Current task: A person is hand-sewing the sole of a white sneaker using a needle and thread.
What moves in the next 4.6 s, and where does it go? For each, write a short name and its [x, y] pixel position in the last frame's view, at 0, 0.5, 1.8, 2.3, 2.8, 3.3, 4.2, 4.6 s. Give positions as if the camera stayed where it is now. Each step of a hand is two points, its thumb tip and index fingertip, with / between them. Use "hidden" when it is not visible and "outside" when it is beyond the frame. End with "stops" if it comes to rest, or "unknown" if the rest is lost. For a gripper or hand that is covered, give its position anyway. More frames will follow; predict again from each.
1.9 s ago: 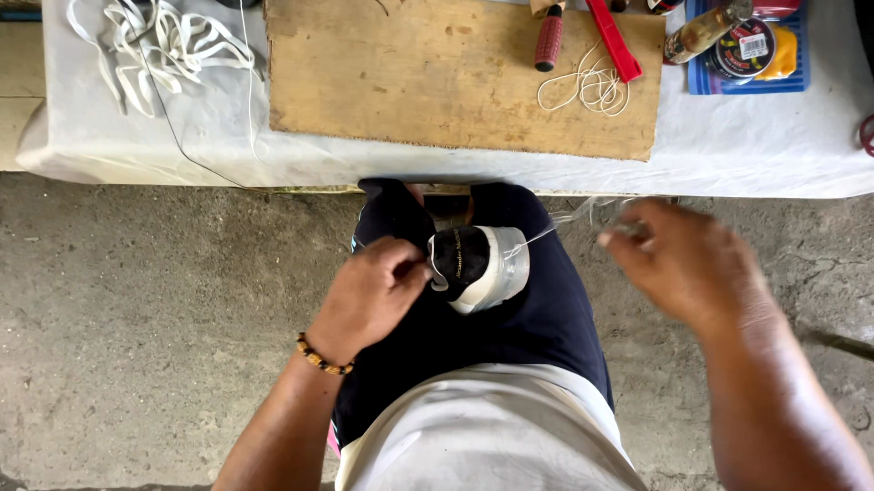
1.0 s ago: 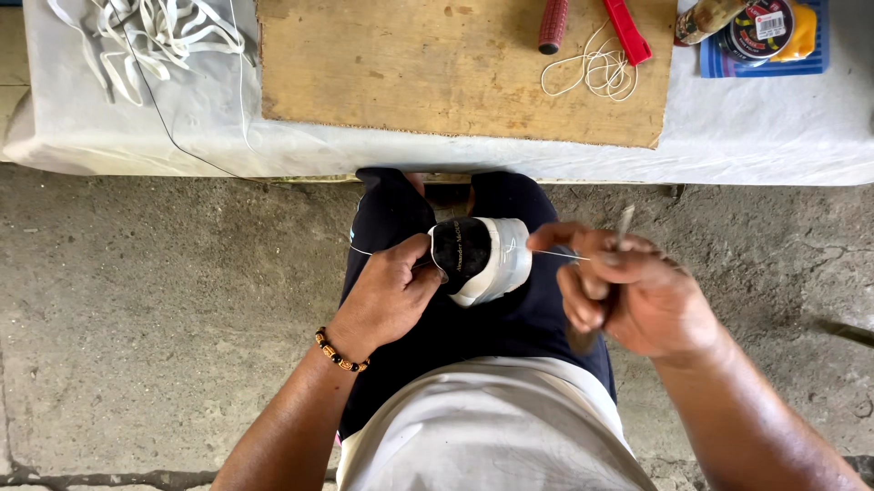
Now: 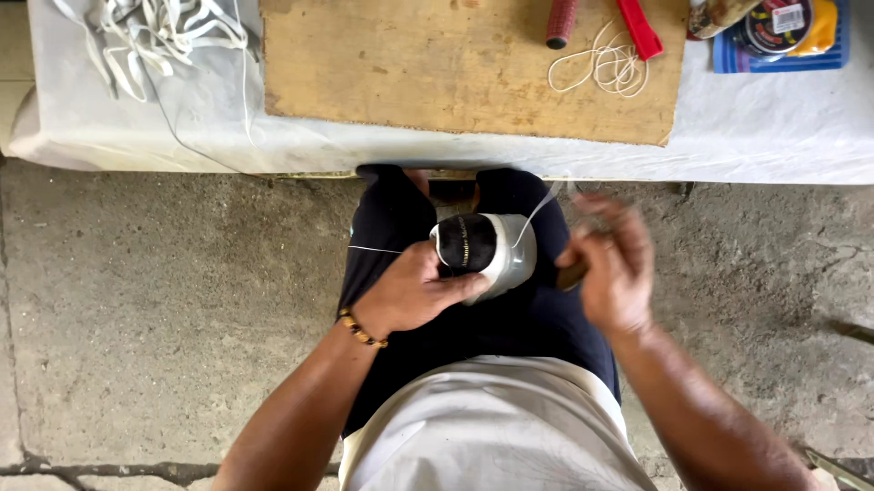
white sneaker with black heel: [486, 255] [490, 250] [485, 249] [484, 245] [481, 237] [482, 247] stops
wood-handled sewing awl: [571, 266] [572, 257] [548, 257] [526, 240] [513, 229] [526, 236] [533, 241] [564, 225]
left hand: [483, 279]/[483, 259] [473, 253]/[478, 241] [469, 257]/[485, 245] [478, 252]/[487, 249] [477, 247]/[478, 248] [402, 254]/[404, 244] [465, 258]/[485, 251] [453, 247]/[458, 249]
right hand: [575, 226]/[572, 208] [576, 276]/[552, 242] [586, 287]/[552, 252] [579, 258]/[541, 240] [551, 242]/[524, 230] [555, 247]/[561, 248] [531, 251]/[554, 245] [522, 245]/[578, 242]

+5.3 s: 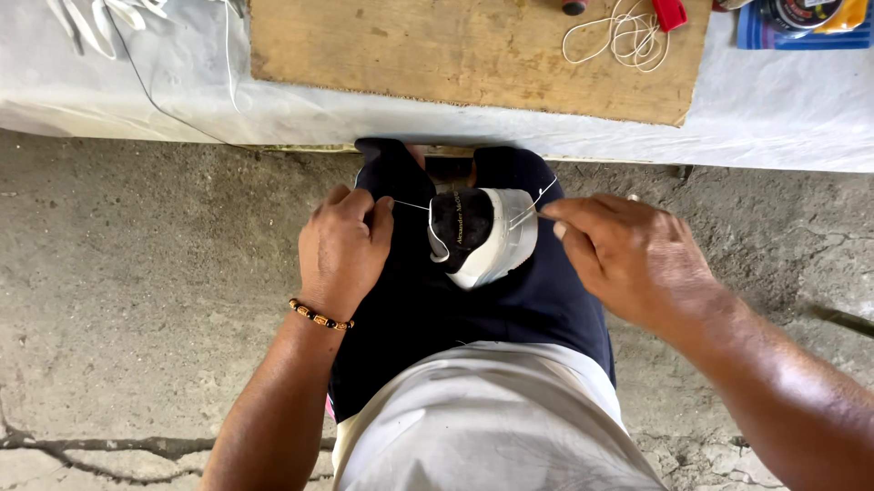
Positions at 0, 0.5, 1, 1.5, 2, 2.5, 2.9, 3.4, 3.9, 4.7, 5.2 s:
white sneaker with black heel: [483, 236] [483, 236] [506, 239] [535, 272] [535, 272] [535, 272] [535, 272] [535, 272] [484, 239] stops
wood-handled sewing awl: [544, 214] [550, 231] [666, 271] [589, 235] [587, 216] [685, 259] [754, 269] [662, 213] [549, 235] [548, 183] [556, 222]
white stitching thread: [530, 209] [529, 222] [587, 233] [563, 188] [539, 186] [588, 182] [625, 215] [547, 214] [507, 233] [520, 195] [519, 225]
left hand: [386, 205]/[364, 233] [396, 212]/[375, 236] [493, 237]/[498, 200] [578, 219]/[580, 212] [550, 217]/[559, 202] [508, 192]/[515, 188] [575, 273]/[573, 237] [521, 239]/[518, 189] [445, 237]/[431, 238] [413, 243]/[415, 242] [435, 250]/[433, 253]
right hand: [567, 233]/[550, 218] [566, 243]/[547, 230] [665, 268]/[631, 268] [550, 242]/[552, 236] [545, 231]/[544, 209] [665, 219]/[650, 198] [807, 216]/[753, 219] [634, 200]/[640, 188] [545, 249]/[525, 183] [540, 201]/[532, 198] [540, 256]/[545, 222]

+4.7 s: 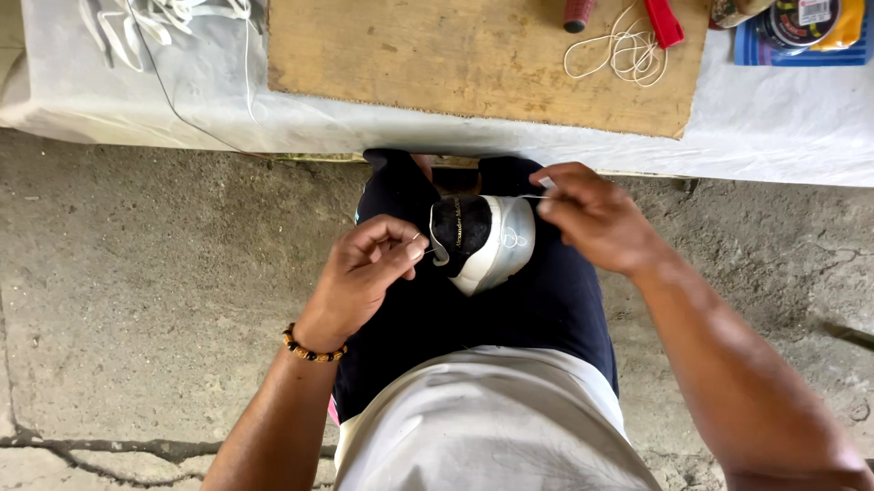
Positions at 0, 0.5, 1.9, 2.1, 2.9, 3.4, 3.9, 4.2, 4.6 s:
white sneaker with black heel: [482, 241] [485, 241] [490, 233] [492, 234] [492, 233] [490, 224] [489, 219] [489, 223] [485, 231]
wood-handled sewing awl: [552, 190] [559, 227] [566, 240] [558, 253] [550, 241] [531, 213] [518, 212] [530, 216] [530, 218]
white stitching thread: [524, 202] [524, 232] [547, 205] [547, 205] [547, 205] [547, 205] [547, 205] [549, 195] [540, 190]
left hand: [419, 246]/[421, 246] [441, 254]/[439, 258] [479, 238]/[481, 231] [480, 243]/[485, 231] [482, 245]/[490, 230] [484, 237]/[481, 238] [486, 235]/[478, 239] [447, 235]/[435, 218] [406, 243]/[418, 250]
right hand: [544, 207]/[536, 204] [543, 260]/[548, 227] [584, 273]/[568, 246] [570, 282]/[549, 239] [590, 278]/[558, 239] [577, 235]/[544, 215] [554, 230]/[526, 216] [560, 236]/[540, 220] [537, 234]/[548, 223]

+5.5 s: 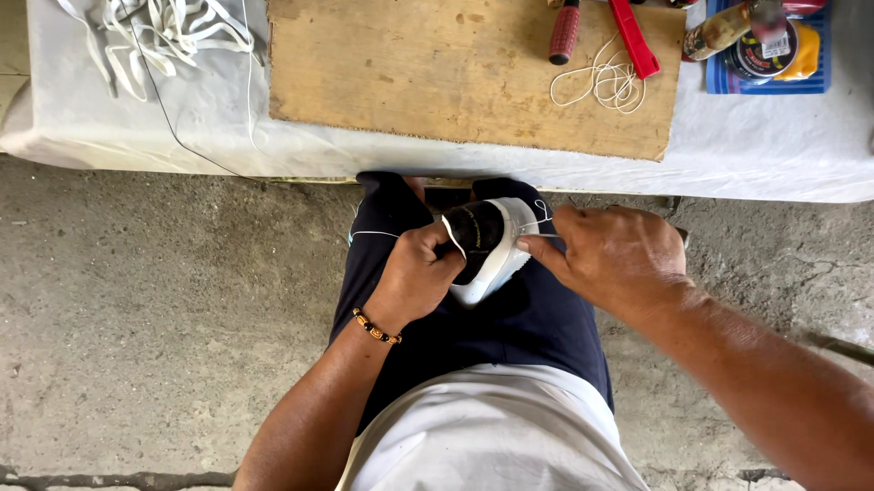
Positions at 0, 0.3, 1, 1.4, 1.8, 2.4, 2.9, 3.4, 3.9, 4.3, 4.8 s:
white sneaker with black heel: [489, 248] [488, 251] [477, 254] [477, 254] [494, 254] [511, 256] [511, 256] [511, 256] [511, 256] [481, 252] [474, 241]
wood-handled sewing awl: [544, 236] [542, 258] [538, 242] [543, 259] [674, 277] hidden hidden [541, 236] [595, 323] [531, 246] [524, 238]
white stitching thread: [538, 215] [539, 222] [527, 235] [527, 248] [590, 242] [563, 239] [579, 218] [528, 212] [555, 267] [526, 235] [511, 239]
left hand: [459, 249]/[472, 246] [448, 251]/[445, 253] [403, 236]/[398, 225] [431, 259]/[433, 251] [466, 239]/[466, 219] [588, 250]/[579, 249] [404, 246]/[417, 227] [406, 254]/[417, 259] [411, 258]/[397, 273] [429, 266]/[428, 253] [386, 243]/[365, 258]
right hand: [528, 242]/[574, 243] [515, 265]/[551, 265] [557, 248]/[545, 241] [565, 263]/[550, 255] [679, 272]/[654, 267] [541, 263]/[540, 256] [717, 185]/[727, 176] [533, 245]/[522, 219] [605, 254]/[584, 281] [500, 264]/[533, 252] [494, 255]/[531, 255]

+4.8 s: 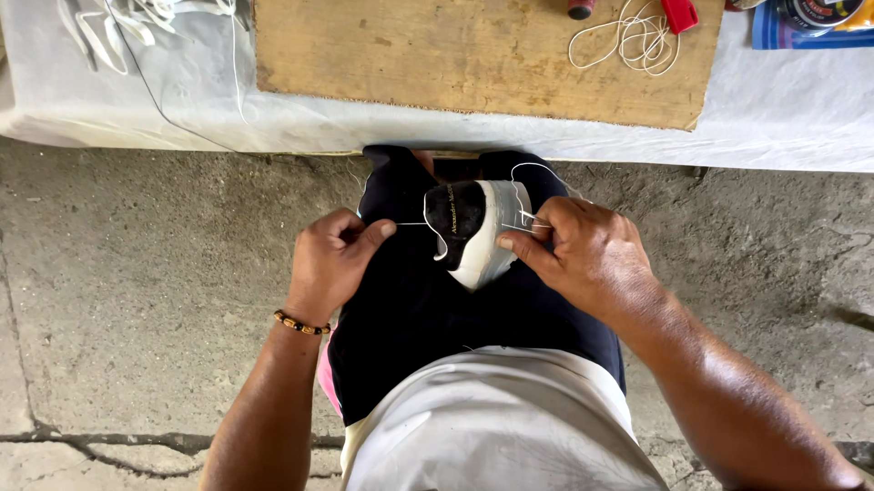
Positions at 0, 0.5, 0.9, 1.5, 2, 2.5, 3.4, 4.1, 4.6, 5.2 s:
white sneaker with black heel: [477, 230] [484, 245] [500, 264] [487, 312] [491, 312] [495, 322] [453, 245] [491, 284] [480, 305] [511, 260]
wood-handled sewing awl: [535, 218] [555, 226] [579, 266] [569, 310] [539, 284] [575, 243] [532, 266] [606, 286] [600, 293] [595, 250]
white stitching thread: [519, 225] [564, 211] [593, 228] [544, 263] stops
left hand: [389, 224]/[368, 239] [474, 261]/[476, 235] [499, 292]/[504, 273] [486, 390]/[474, 362] [492, 398]/[474, 360] [501, 387]/[489, 358] [468, 280]/[445, 282] [510, 205]/[504, 202] [514, 244]/[475, 240] [508, 236]/[516, 225]
right hand: [503, 236]/[543, 237] [562, 225]/[557, 221] [575, 237]/[563, 234] [545, 336]/[570, 344] [524, 320]/[529, 292] [560, 261]/[547, 252] [513, 280]/[517, 269] [597, 292]/[575, 282] [604, 313]/[580, 300] [609, 274]/[579, 230]

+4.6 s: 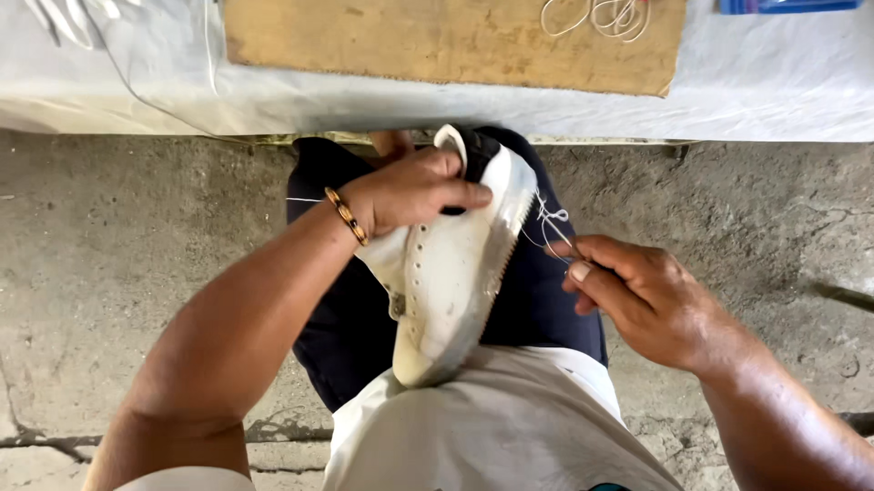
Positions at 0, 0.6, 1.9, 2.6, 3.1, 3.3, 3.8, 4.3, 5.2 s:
white sneaker with black heel: [455, 256] [465, 246] [476, 239] stops
wood-handled sewing awl: [579, 256] [573, 212] [594, 185] [596, 197] [582, 181] [587, 201] [601, 219] [571, 188] [548, 170]
white stitching thread: [550, 218] [550, 218] [565, 170] [547, 146] [538, 144] [538, 157] [537, 159] [539, 150] [539, 150]
left hand: [494, 212]/[455, 210] [487, 201]/[496, 192] [498, 202]/[497, 191] [499, 201]/[492, 193] [495, 203]/[492, 194] [496, 203]/[493, 192] [497, 202]/[488, 196] [496, 201]/[497, 188] [499, 207]/[489, 203]
right hand: [583, 276]/[560, 265] [586, 235]/[557, 194] [627, 218]/[596, 179] [597, 230]/[569, 174] [607, 220]/[574, 174] [608, 223]/[568, 183] [599, 222]/[569, 187] [597, 213]/[562, 170] [612, 186]/[559, 169]

